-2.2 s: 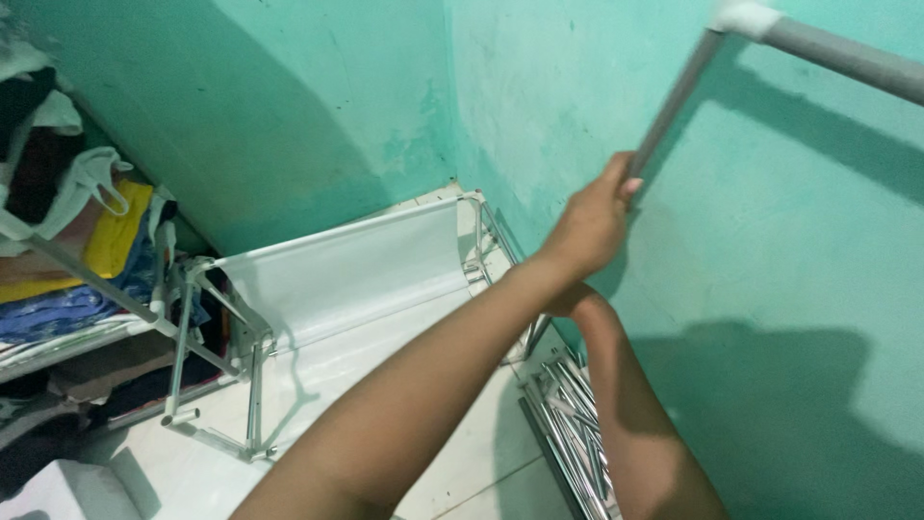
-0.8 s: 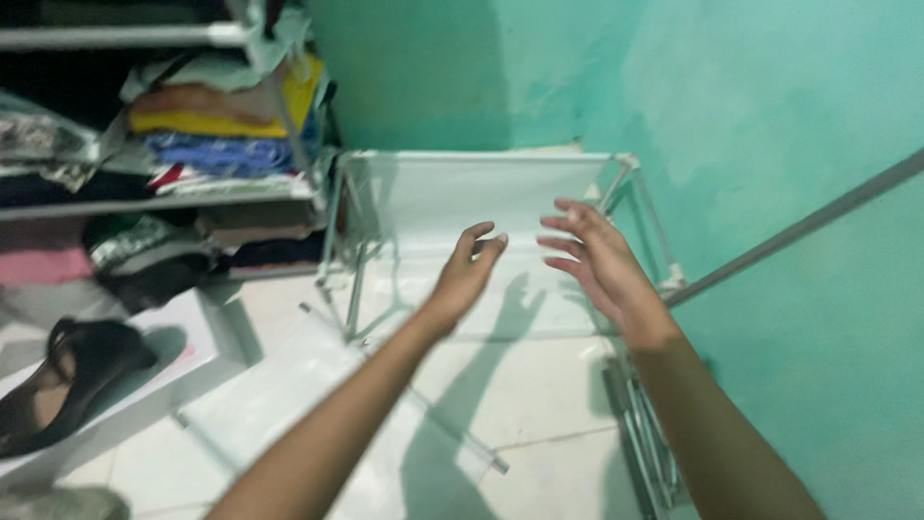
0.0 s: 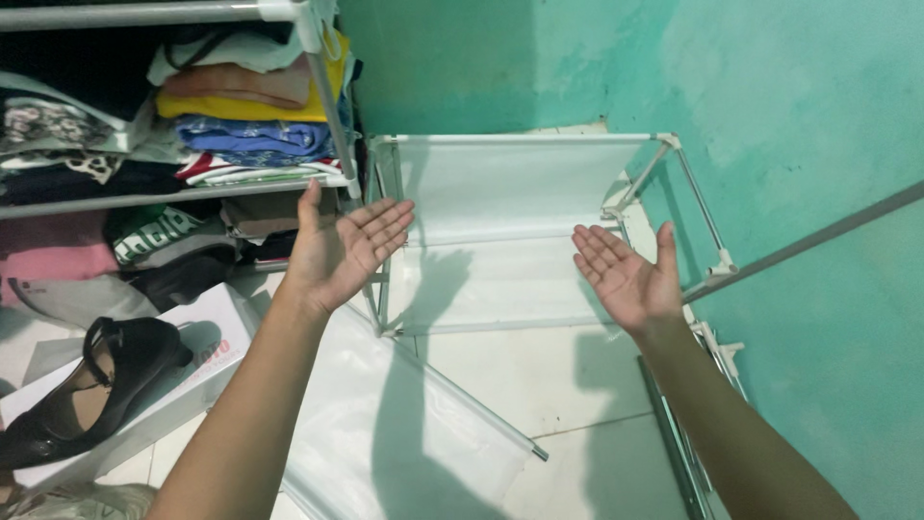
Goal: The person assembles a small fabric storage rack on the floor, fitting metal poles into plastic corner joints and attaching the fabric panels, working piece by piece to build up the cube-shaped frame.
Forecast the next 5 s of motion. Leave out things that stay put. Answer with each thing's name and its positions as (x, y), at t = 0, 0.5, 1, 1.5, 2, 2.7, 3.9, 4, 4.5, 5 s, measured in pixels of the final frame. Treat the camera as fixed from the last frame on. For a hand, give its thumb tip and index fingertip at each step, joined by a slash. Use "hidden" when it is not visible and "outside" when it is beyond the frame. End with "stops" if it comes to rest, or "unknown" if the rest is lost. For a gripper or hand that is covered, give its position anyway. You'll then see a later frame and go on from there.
left hand: (308, 176)/(398, 201) (504, 278)/(535, 296) (527, 292)/(573, 318) (480, 262)/(530, 284) (450, 250)/(498, 268) (460, 257)/(490, 264) (393, 276)/(411, 281) (385, 261)/(398, 272) (395, 225)/(406, 225) (383, 216)/(393, 209)
right hand: (672, 221)/(593, 228) (609, 311)/(580, 300) (763, 450)/(714, 410) (802, 501)/(749, 442) (761, 447)/(713, 406) (659, 325)/(624, 306) (507, 268)/(510, 274) (492, 281)/(504, 280) (487, 287)/(499, 280) (584, 245)/(584, 233)

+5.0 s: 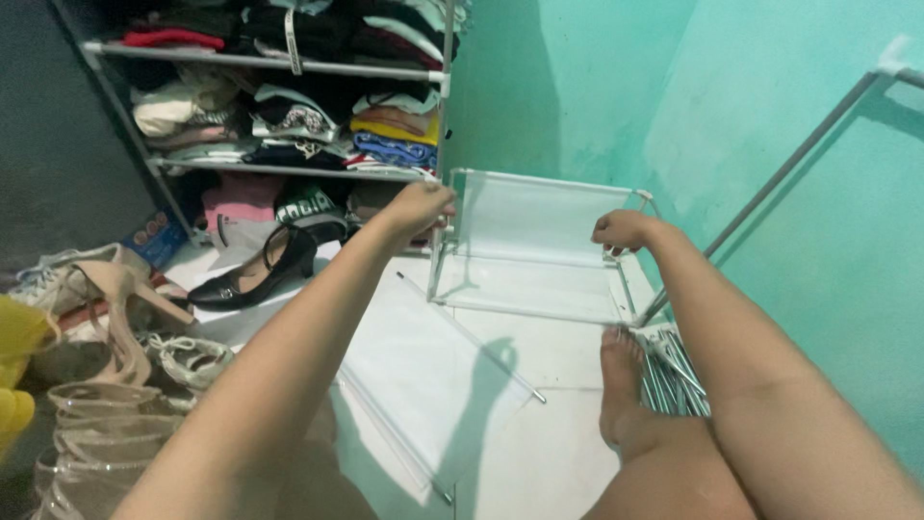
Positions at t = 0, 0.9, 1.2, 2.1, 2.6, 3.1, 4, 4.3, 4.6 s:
left hand: (457, 192)/(461, 198) (412, 343)/(417, 321) (428, 329)/(427, 325) (435, 309)/(434, 305) (432, 303)/(433, 299) (434, 301)/(434, 298) (436, 299)/(435, 297) (439, 297)/(437, 295) (445, 298)/(438, 295)
right hand: (583, 244)/(585, 244) (530, 345)/(520, 336) (534, 357)/(526, 348) (529, 331)/(524, 324) (529, 327)/(521, 316) (532, 324)/(522, 314) (536, 326)/(523, 314) stops

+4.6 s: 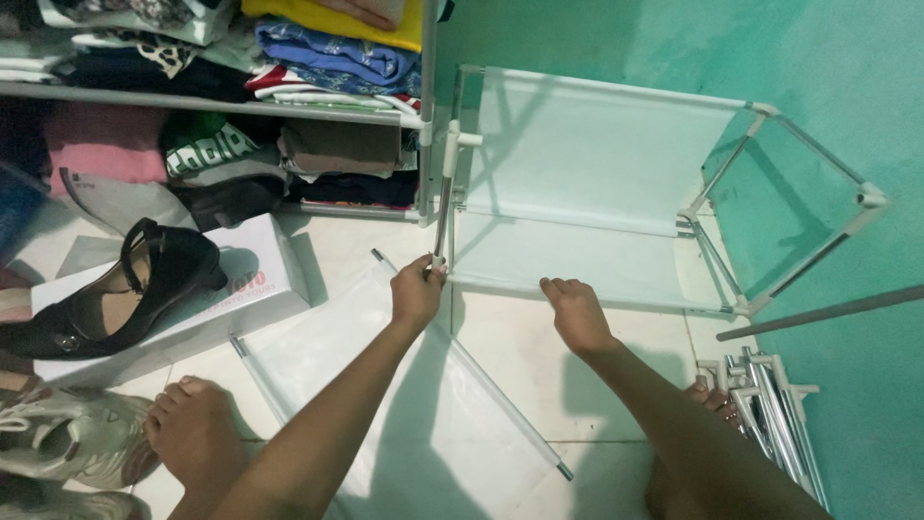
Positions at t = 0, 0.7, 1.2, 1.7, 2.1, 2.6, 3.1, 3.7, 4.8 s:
small metal rack with white fabric panels: (585, 212) (576, 211) (576, 215) (572, 216) (571, 216) (572, 230) (574, 233) (587, 248) (577, 249)
left hand: (441, 265)/(432, 255) (427, 268)/(425, 261) (423, 272)/(424, 264) (427, 274)/(424, 269) (428, 273)/(425, 267) (437, 319)/(444, 316) (459, 342)/(459, 338) (481, 369)/(493, 352) (482, 291)/(455, 287)
right hand: (566, 302)/(545, 282) (592, 306)/(589, 300) (594, 321)/(599, 310) (725, 244)/(723, 226) (786, 277)/(812, 270) (793, 274)/(829, 259) (807, 232)/(851, 211) (651, 277)/(669, 258) (665, 320)/(654, 322)

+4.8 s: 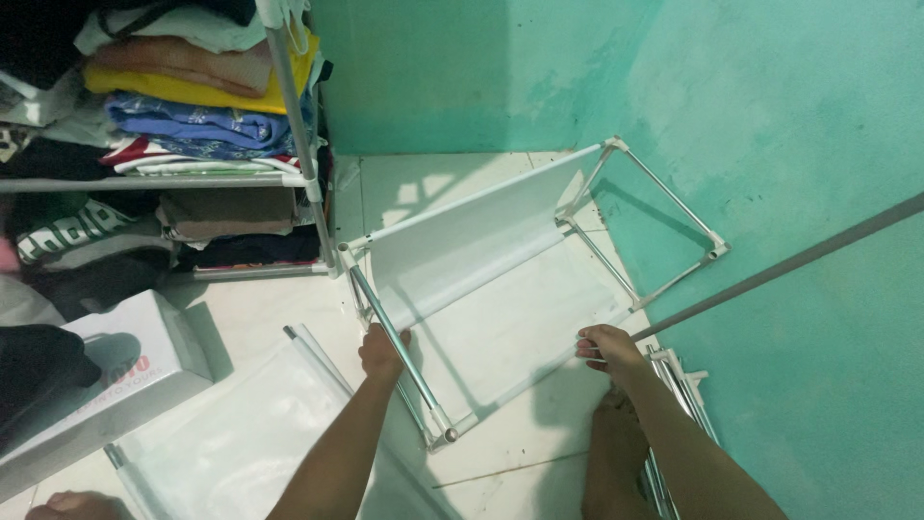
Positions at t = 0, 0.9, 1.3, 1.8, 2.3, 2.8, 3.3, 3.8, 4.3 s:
small metal rack with white fabric panels: (498, 274) (503, 275) (501, 277) (518, 270) (519, 271) (523, 272) (525, 252) (525, 244) (524, 243)
left hand: (412, 330)/(385, 330) (445, 355)/(427, 353) (450, 359)/(448, 368) (451, 375)/(454, 381) (422, 357)/(441, 361) (440, 356)/(465, 381) (410, 300)/(427, 332) (407, 288)/(425, 319) (407, 289)/(423, 322)
right hand: (586, 330)/(579, 334) (586, 331)/(577, 335) (568, 326)/(558, 332) (540, 324)/(533, 323) (564, 289)/(557, 303) (573, 289)/(559, 302) (564, 268)/(550, 282) (562, 261)/(546, 274) (562, 261)/(546, 275)

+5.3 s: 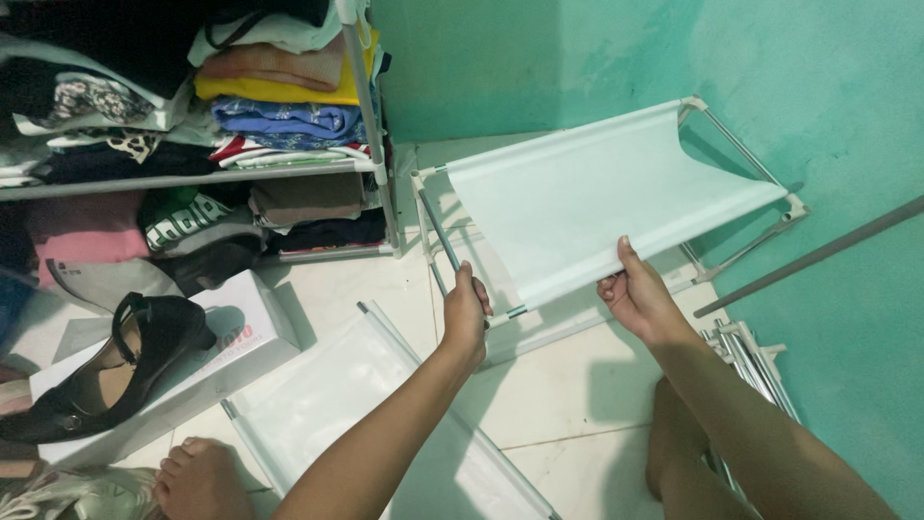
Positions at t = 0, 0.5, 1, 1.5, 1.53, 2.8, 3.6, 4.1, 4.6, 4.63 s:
left hand: (463, 265)/(480, 297) (463, 262)/(479, 297) (463, 262)/(480, 295) (462, 262)/(481, 294) (462, 262)/(481, 294) (462, 262)/(481, 296) (457, 261)/(472, 297) (458, 261)/(475, 296) (442, 256)/(456, 270) (437, 254)/(452, 269)
right hand: (626, 236)/(606, 252) (626, 236)/(605, 253) (628, 237)/(608, 252) (629, 236)/(609, 253) (628, 235)/(609, 253) (630, 232)/(610, 250) (605, 254)/(583, 265) (601, 257)/(585, 269) (637, 249)/(624, 263) (641, 247)/(628, 262)

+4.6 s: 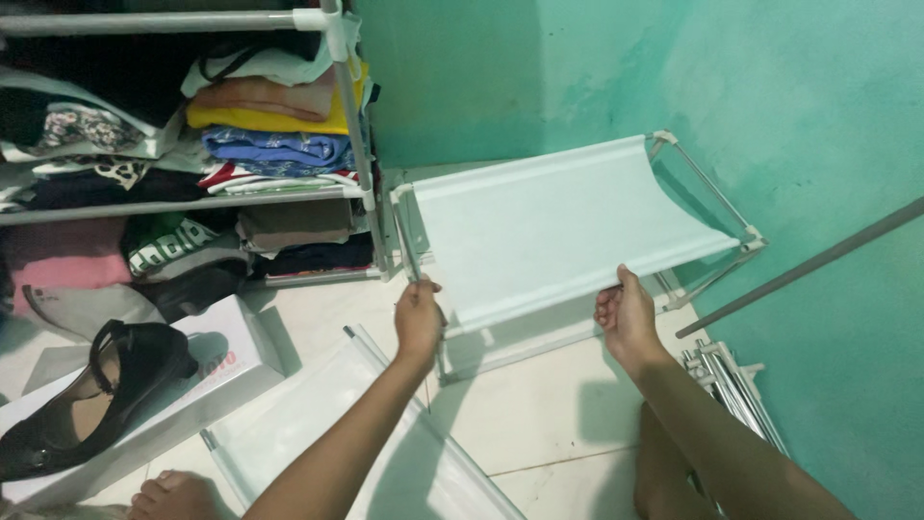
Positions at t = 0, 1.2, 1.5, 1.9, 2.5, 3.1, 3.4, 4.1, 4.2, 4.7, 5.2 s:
small metal rack with white fabric panels: (552, 247) (576, 218) (593, 164) (587, 205) (554, 177) (541, 192) (533, 184) (539, 174) stops
left hand: (425, 278)/(439, 292) (390, 273)/(411, 294) (426, 280)/(438, 279) (428, 286)/(428, 286) (494, 326)/(476, 295) (487, 258)/(435, 197) (479, 188)/(479, 150) (487, 184)/(482, 162) (481, 183)/(477, 159) (486, 176)/(483, 157) (487, 178)/(484, 159)
right hand: (623, 270)/(611, 284) (813, 184)/(792, 198) outside/(789, 12) (610, 26)/(603, 47) (546, 25)/(538, 49) (510, 151)/(507, 157) (514, 154)/(502, 157) (561, 111)/(536, 101) (559, 99)/(531, 92) (551, 83)/(522, 81) (555, 83)/(522, 81)

